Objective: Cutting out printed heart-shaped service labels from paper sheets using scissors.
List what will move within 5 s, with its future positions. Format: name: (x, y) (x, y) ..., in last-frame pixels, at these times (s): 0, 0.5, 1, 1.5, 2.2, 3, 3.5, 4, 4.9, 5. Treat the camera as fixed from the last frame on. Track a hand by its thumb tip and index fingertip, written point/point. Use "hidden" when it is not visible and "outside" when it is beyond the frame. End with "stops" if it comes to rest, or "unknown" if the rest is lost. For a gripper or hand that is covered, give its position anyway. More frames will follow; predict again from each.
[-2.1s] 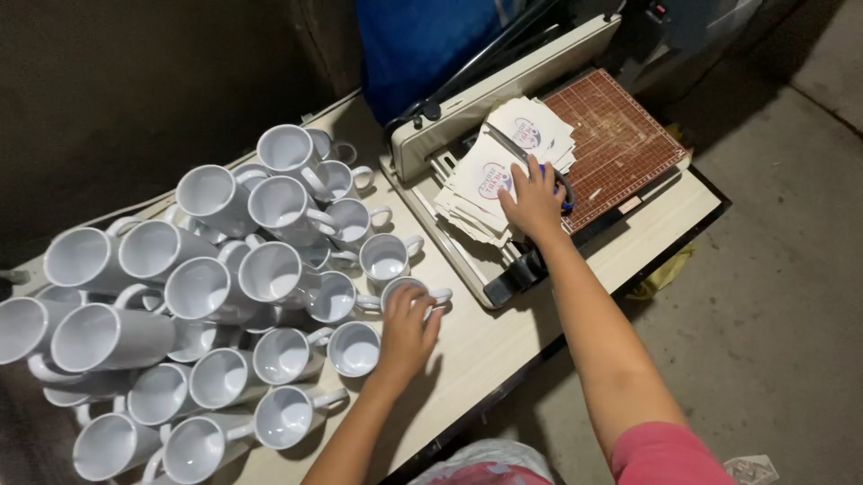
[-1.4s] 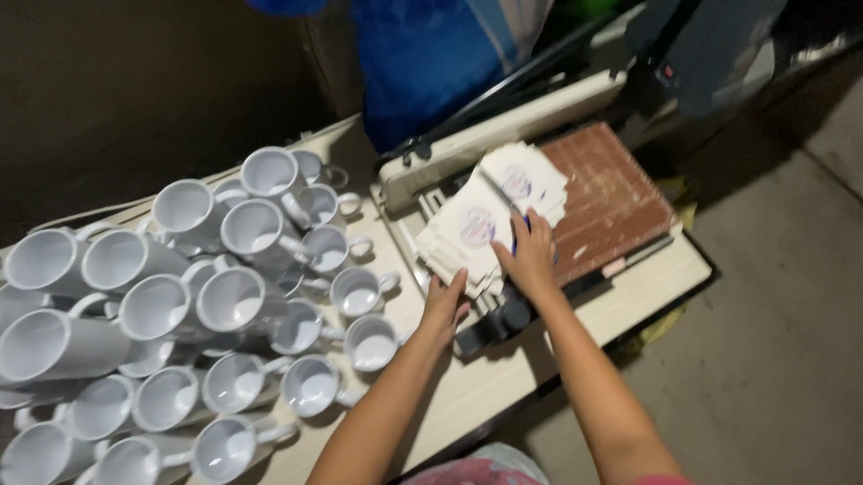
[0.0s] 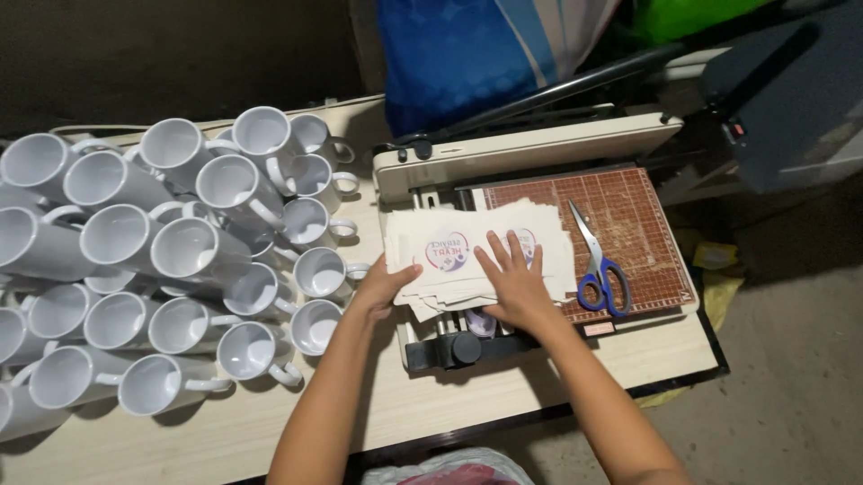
large stack of printed label sheets: (477, 256) (476, 248) (472, 249) (396, 289) (445, 266) (460, 263) (463, 260) (461, 278) stops
thin stack of narrow label sheets: hidden hidden hidden hidden hidden hidden (470, 239) (494, 234) stops
left hand: (421, 268)/(414, 246) (413, 256)/(411, 246) (436, 264)/(426, 237) (358, 307)/(352, 255) (395, 267)/(399, 239) (411, 264)/(396, 243) (420, 221)/(421, 239) (418, 246)/(425, 226) (424, 241)/(421, 224) (423, 240)/(421, 221)
right hand: (487, 314)/(472, 247) (496, 283)/(472, 244) (498, 276)/(481, 243) (494, 262)/(512, 208) (540, 238)/(541, 217) (481, 281)/(487, 237) (487, 263)/(491, 254) (541, 243)/(561, 217) (541, 247)/(545, 233) (545, 246)/(547, 234)

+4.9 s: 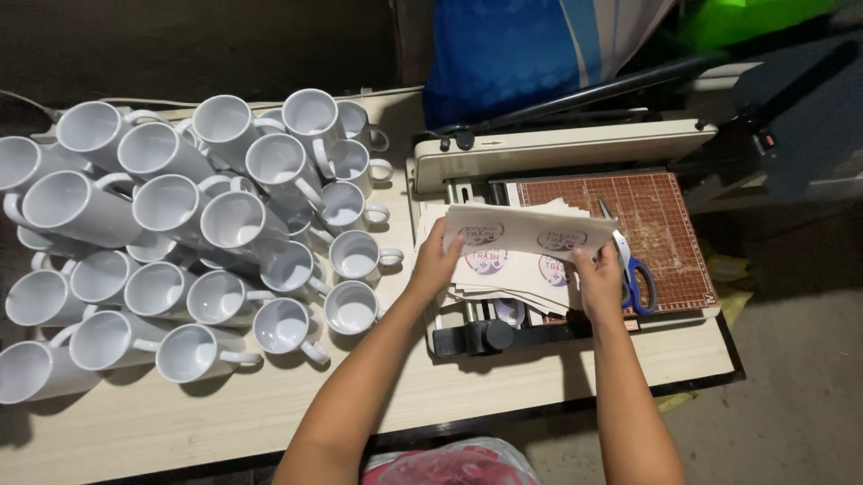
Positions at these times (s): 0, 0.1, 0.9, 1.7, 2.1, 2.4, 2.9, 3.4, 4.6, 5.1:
thin stack of narrow label sheets: (529, 232) (530, 228) (552, 238) (548, 242) (532, 248) (530, 251) (529, 260) (529, 244) (325, 292) (313, 295)
left hand: (462, 236)/(458, 219) (461, 234)/(459, 216) (449, 241)/(442, 225) (465, 246)/(482, 226) (466, 250)/(464, 221) (466, 250)/(461, 221) (454, 262)/(457, 231) (452, 252)/(452, 231) (267, 284)/(247, 281) (437, 247)/(433, 234)
right hand: (576, 249)/(581, 235) (580, 248)/(582, 236) (607, 270)/(604, 262) (616, 269)/(624, 246) (584, 269)/(620, 232) (587, 267)/(621, 233) (575, 275)/(596, 240) (577, 263)/(581, 242) (420, 262)/(422, 247) (519, 300)/(530, 251)

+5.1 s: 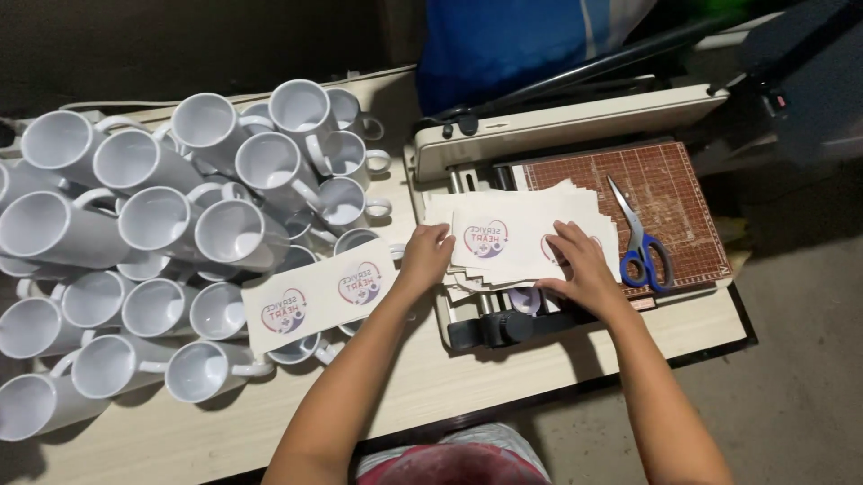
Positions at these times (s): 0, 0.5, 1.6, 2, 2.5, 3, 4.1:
stack of wide label sheets: (526, 233) (553, 199) (552, 240) (553, 234) (563, 232) (561, 224) (502, 206)
left hand: (451, 237)/(445, 224) (461, 213)/(466, 238) (481, 239)/(483, 220) (485, 235)/(482, 210) (496, 245)/(493, 218) (490, 236)/(489, 216) (380, 296)/(352, 274)
right hand: (539, 288)/(548, 237) (578, 246)/(569, 235) (608, 244)/(625, 207) (619, 243)/(620, 221) (652, 249)/(622, 209) (620, 231)/(615, 219) (567, 222)/(557, 219)

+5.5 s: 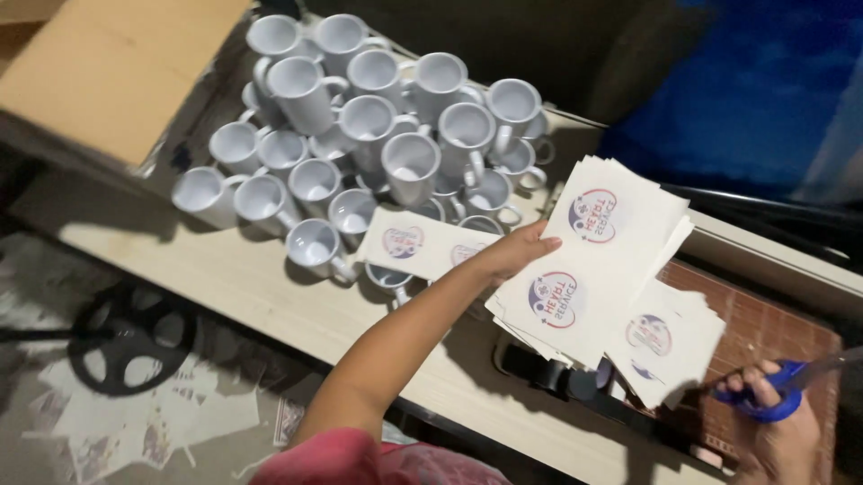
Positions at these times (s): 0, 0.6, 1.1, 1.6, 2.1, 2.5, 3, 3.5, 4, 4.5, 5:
blue-handled scissors: (796, 379) (360, 192) (330, 171) (447, 215) (461, 226) (461, 217) (472, 230) (470, 218) (518, 211) (543, 228) (612, 330)
thin stack of narrow label sheets: (431, 249) (431, 249) (440, 256) (457, 265) (458, 267) (465, 266) (464, 270) (448, 272) (469, 273) (479, 279) (477, 239)
stack of wide label sheets: (584, 260) (293, 204) (312, 217) (307, 213) (298, 210) (291, 198) (304, 209) (292, 208) (291, 200) stops
left hand: (561, 242)/(569, 231) (264, 187)/(271, 171) (283, 191)/(287, 176) (283, 188)/(282, 168) (270, 178)/(268, 153) (267, 169)/(275, 160) (286, 176)/(289, 158) (283, 175)/(279, 147) (395, 222)/(408, 223) (424, 252)/(435, 247) (417, 218)/(430, 210)
right hand: (755, 381)/(759, 372) (459, 256)/(463, 249) (428, 241)/(438, 244) (499, 259)/(514, 265) (501, 268)/(512, 270) (514, 271)/(520, 262) (509, 275)/(518, 273) (501, 270)/(513, 267) (529, 279)/(549, 269) (543, 291)/(562, 284) (613, 339)/(628, 357)

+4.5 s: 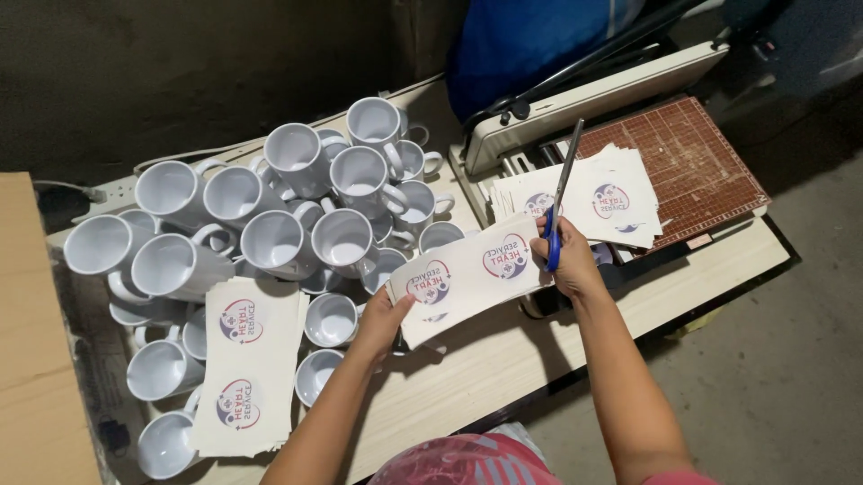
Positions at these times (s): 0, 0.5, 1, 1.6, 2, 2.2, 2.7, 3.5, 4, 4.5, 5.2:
blue-handled scissors: (556, 216) (624, 236) (602, 215) (652, 202) (703, 199) (685, 205) (678, 207) (763, 221) (747, 244) (734, 240) (706, 215)
thin stack of narrow label sheets: (468, 275) (438, 246) (471, 237) (537, 219) (623, 219) (615, 224) (611, 225) (711, 154) (700, 181) (685, 182) (552, 239)
left hand: (413, 297)/(415, 284) (385, 277)/(385, 261) (416, 265)/(420, 253) (468, 251)/(467, 241) (558, 249)/(558, 232) (552, 256)/(554, 246) (548, 245)/(549, 245) (525, 230)/(527, 226) (503, 233)/(508, 233) (453, 245)/(458, 242) (377, 280)/(370, 267)
right hand: (531, 243)/(537, 225) (594, 229)/(611, 231) (574, 207)/(592, 212) (631, 206)/(640, 196) (674, 216)/(686, 210) (668, 226)/(670, 215) (659, 227)/(665, 225) (735, 219)/(731, 213) (721, 233)/(725, 222) (720, 226)/(712, 219) (685, 217)/(691, 210)

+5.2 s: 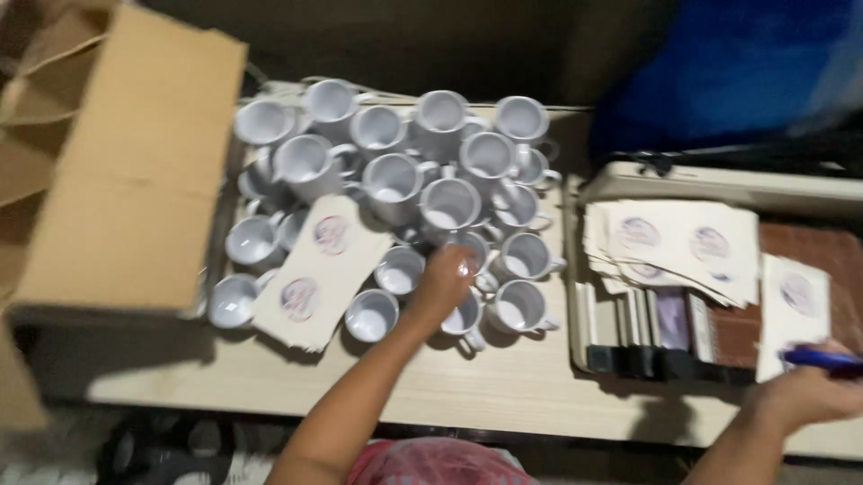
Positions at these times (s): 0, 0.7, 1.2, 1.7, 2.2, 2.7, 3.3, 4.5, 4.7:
blue-handled scissors: (839, 361) (415, 259) (417, 234) (433, 234) (393, 292) (400, 285) (405, 283) (428, 280) (430, 278)
stack of wide label sheets: (320, 271) (282, 262) (149, 276) stops
single printed label sheet: hidden hidden (313, 218) (355, 215) (324, 131) (340, 139) (358, 175) (389, 237) (396, 249)
left hand: (474, 266)/(472, 252) (316, 271)/(285, 243) (282, 230)/(272, 219) (333, 233)/(335, 227) (292, 169)/(296, 168) (307, 174)/(306, 183) (326, 203)/(324, 212) (356, 253)/(360, 246) (363, 266)/(367, 257)
right hand: (811, 352)/(823, 348) (410, 281)/(414, 260) (393, 262)/(403, 242) (403, 261)/(415, 248) (384, 339)/(382, 299) (381, 316)/(394, 308) (384, 305)/(396, 308) (399, 302)/(400, 276) (403, 293)/(404, 265)

